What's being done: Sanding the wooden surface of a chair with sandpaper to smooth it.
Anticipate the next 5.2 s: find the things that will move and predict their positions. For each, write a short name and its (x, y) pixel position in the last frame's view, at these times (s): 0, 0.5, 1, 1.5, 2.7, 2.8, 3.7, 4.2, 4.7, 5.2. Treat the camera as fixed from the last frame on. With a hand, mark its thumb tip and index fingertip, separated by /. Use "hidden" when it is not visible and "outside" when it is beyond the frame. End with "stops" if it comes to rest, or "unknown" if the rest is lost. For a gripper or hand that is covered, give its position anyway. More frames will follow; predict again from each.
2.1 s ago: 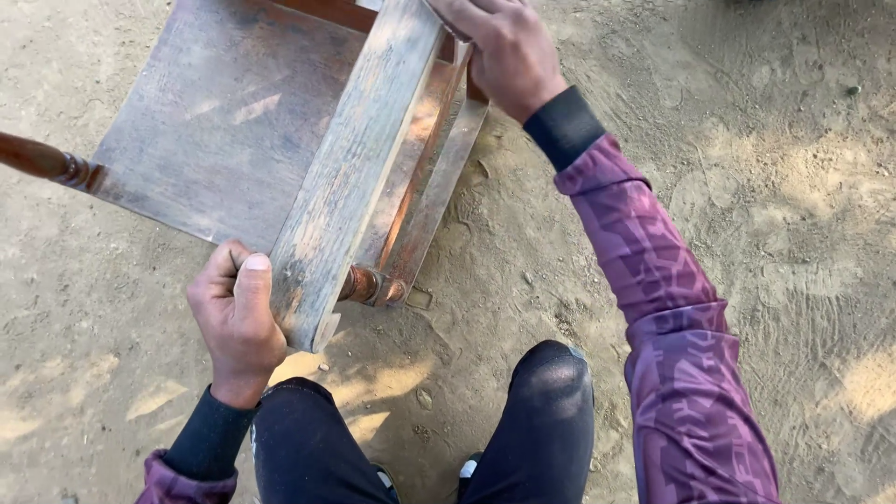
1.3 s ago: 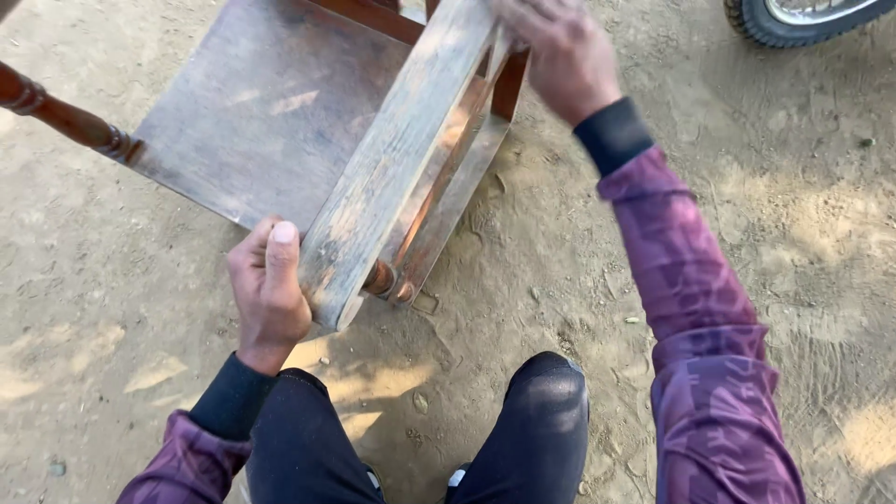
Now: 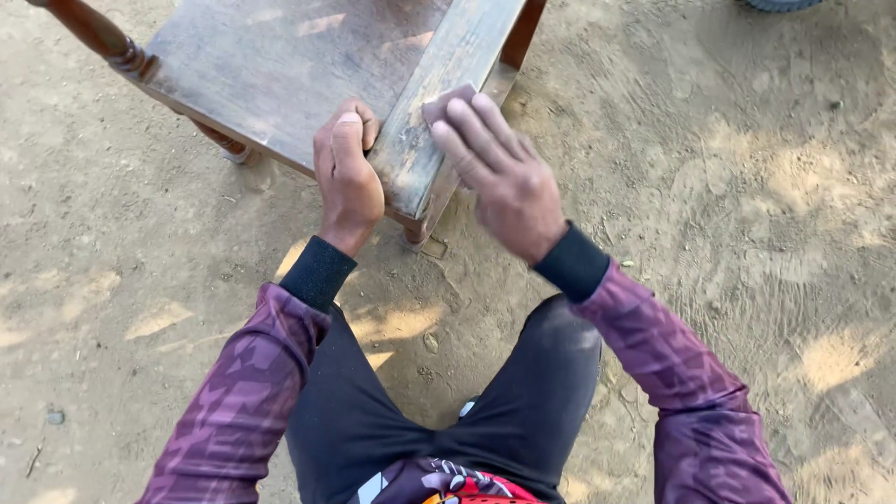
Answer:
folded brown sandpaper: (451, 111) (497, 51) (541, 206) (509, 203) (393, 201) (402, 177) (396, 204) (382, 223) (411, 244) (400, 251)
left hand: (355, 121)/(369, 149) (365, 129)/(367, 152) (398, 113)/(389, 123) (408, 113)/(403, 104) (378, 124)/(392, 82) (384, 130)/(393, 83) (407, 85)/(430, 100) (402, 85)/(428, 97) (408, 89)/(410, 111) (403, 83)/(427, 96)
right hand: (463, 172)/(427, 147) (527, 116)/(482, 78) (552, 211)/(555, 198) (504, 201)/(506, 176) (337, 214)/(371, 173) (350, 197)/(386, 158) (368, 207)/(399, 193) (351, 223)/(383, 222) (388, 243)/(416, 241) (386, 255)/(415, 245)

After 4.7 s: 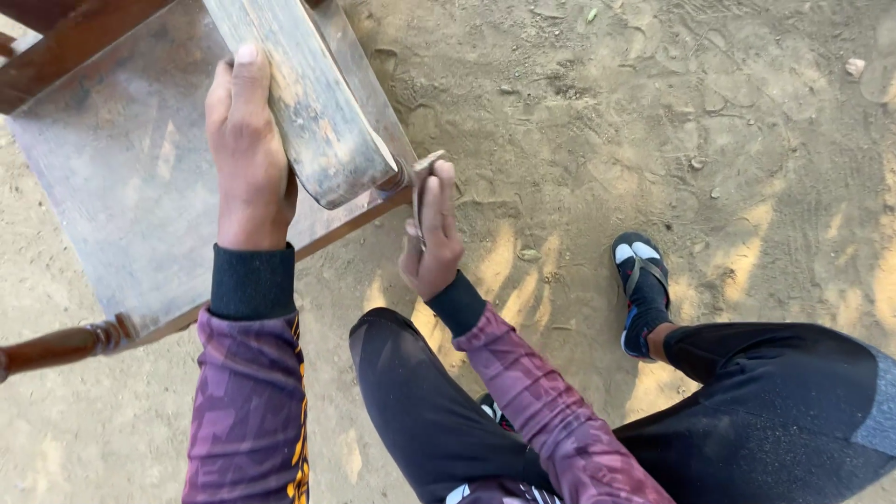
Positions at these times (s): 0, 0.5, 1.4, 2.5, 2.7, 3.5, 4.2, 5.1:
folded brown sandpaper: (423, 186) (423, 203) (355, 362) (249, 116) (240, 100) outside (249, 39) (238, 134)
left hand: (243, 53)/(275, 75) (232, 52)/(269, 44) (334, 351)/(344, 339) (256, 127)/(230, 87) (262, 123)/(210, 83) outside (260, 26)/(203, 7) (231, 150)/(236, 112)
right hand: (407, 209)/(422, 176) (418, 221)/(427, 183) (402, 347)/(399, 274) outside outside outside outside outside

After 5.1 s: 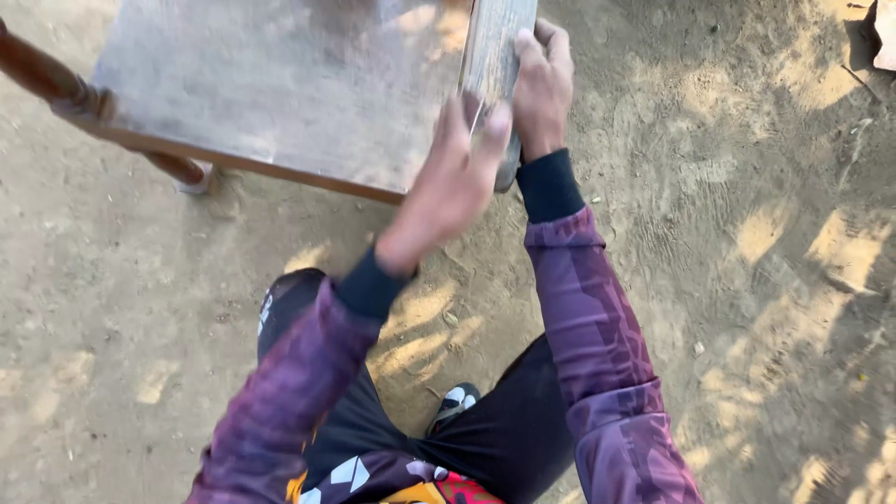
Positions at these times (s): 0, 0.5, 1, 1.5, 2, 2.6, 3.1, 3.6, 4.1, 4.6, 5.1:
folded brown sandpaper: (472, 109) (446, 141) (457, 135) (476, 82) (472, 89) (478, 127) (466, 108) (442, 113) (445, 120) (449, 146) (479, 24)
left hand: (496, 122)/(457, 91) (452, 177)/(436, 105) (440, 173)/(448, 101) (455, 120)/(457, 63) (505, 91)/(486, 78) (504, 193)/(457, 122) (480, 196)/(442, 124) (440, 136)/(428, 96) (448, 178)/(435, 126) (444, 179)/(439, 127) (470, 54)/(469, 17)
right hand: (526, 47)/(525, 28) (525, 46)/(521, 32) (525, 48)/(525, 35) (529, 48)/(529, 32) (534, 50)/(533, 40) (530, 53)/(526, 49) (529, 51)/(527, 38) stops

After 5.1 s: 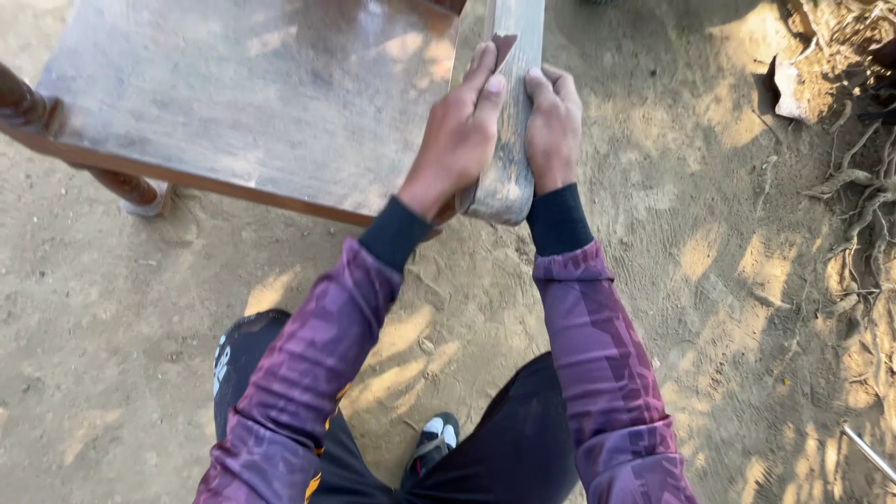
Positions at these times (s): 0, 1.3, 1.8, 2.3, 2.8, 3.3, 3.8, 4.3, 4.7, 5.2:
folded brown sandpaper: (500, 53) (507, 132) (488, 197) (455, 181) (495, 138) (430, 291) (485, 176) (419, 333) (354, 369) (413, 395)
left hand: (492, 83)/(486, 45) (500, 174)/(485, 125) (490, 228)/(476, 175) (477, 215)/(440, 175) (490, 183)/(481, 141) (428, 321)/(419, 286) (481, 218)/(473, 170) (408, 337)/(412, 317) (347, 383)/(346, 370) (413, 394)/(416, 390)
right hand: (536, 71)/(530, 65) (532, 76)/(526, 67) (533, 78)/(527, 71) (534, 77)/(527, 69) (532, 77)/(523, 73) (529, 77)/(522, 73) (532, 75)/(526, 74) (529, 76)/(520, 72) (535, 197)/(532, 173) (419, 427)/(412, 368)

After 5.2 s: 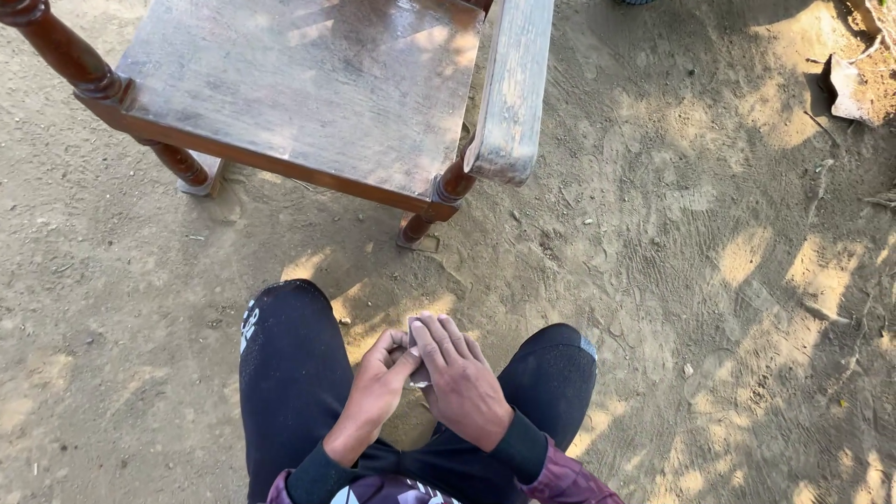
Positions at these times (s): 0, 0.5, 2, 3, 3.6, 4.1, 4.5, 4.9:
folded brown sandpaper: (419, 350) (489, 279) (463, 187) (465, 229) (460, 182) (463, 181) (448, 178) (449, 172)
left hand: (419, 350)/(423, 348) (428, 156)/(461, 160) (377, 138)/(460, 157) (427, 143)/(444, 149) (465, 193)/(453, 154) (455, 173)/(454, 165) (464, 176)/(457, 132) (476, 178)/(477, 142)
right hand: (423, 381)/(418, 321) (484, 286)/(475, 269) (461, 188)/(480, 168) (463, 244)/(463, 225) (466, 180)/(476, 174) (461, 180)/(484, 176) (466, 168)/(477, 172) (466, 167)/(476, 166)

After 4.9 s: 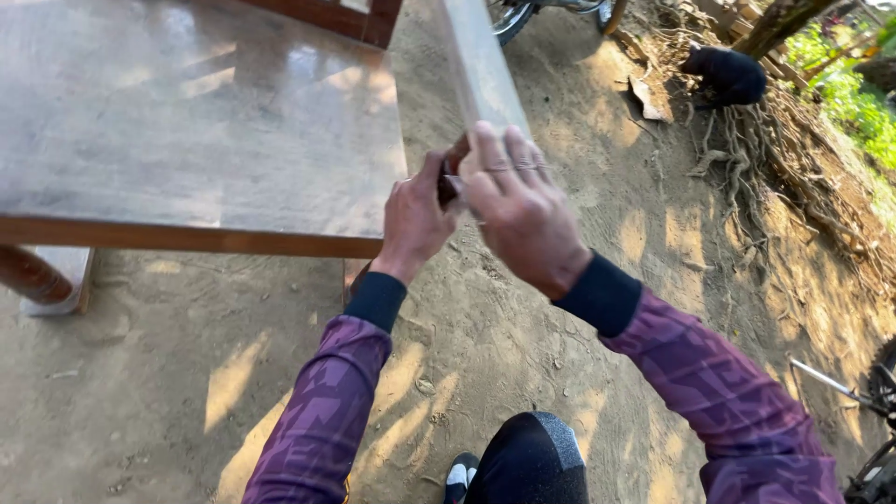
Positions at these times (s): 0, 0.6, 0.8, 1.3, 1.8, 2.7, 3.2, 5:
folded brown sandpaper: (456, 188) (491, 191) (481, 192) (455, 196) (482, 189) (520, 212) hidden (547, 275)
left hand: (460, 199)/(457, 159) (469, 200)/(455, 162) (460, 206)/(457, 167) (459, 207)/(458, 166) (458, 204)/(456, 166) (459, 200)/(450, 154) (465, 195)/(452, 155) (536, 176)/(513, 140)
right hand: (476, 178)/(487, 174) (483, 189)/(514, 185) (478, 173)/(491, 167) (478, 177)/(488, 172) (489, 182)/(509, 179) (500, 208)/(552, 205) unknown

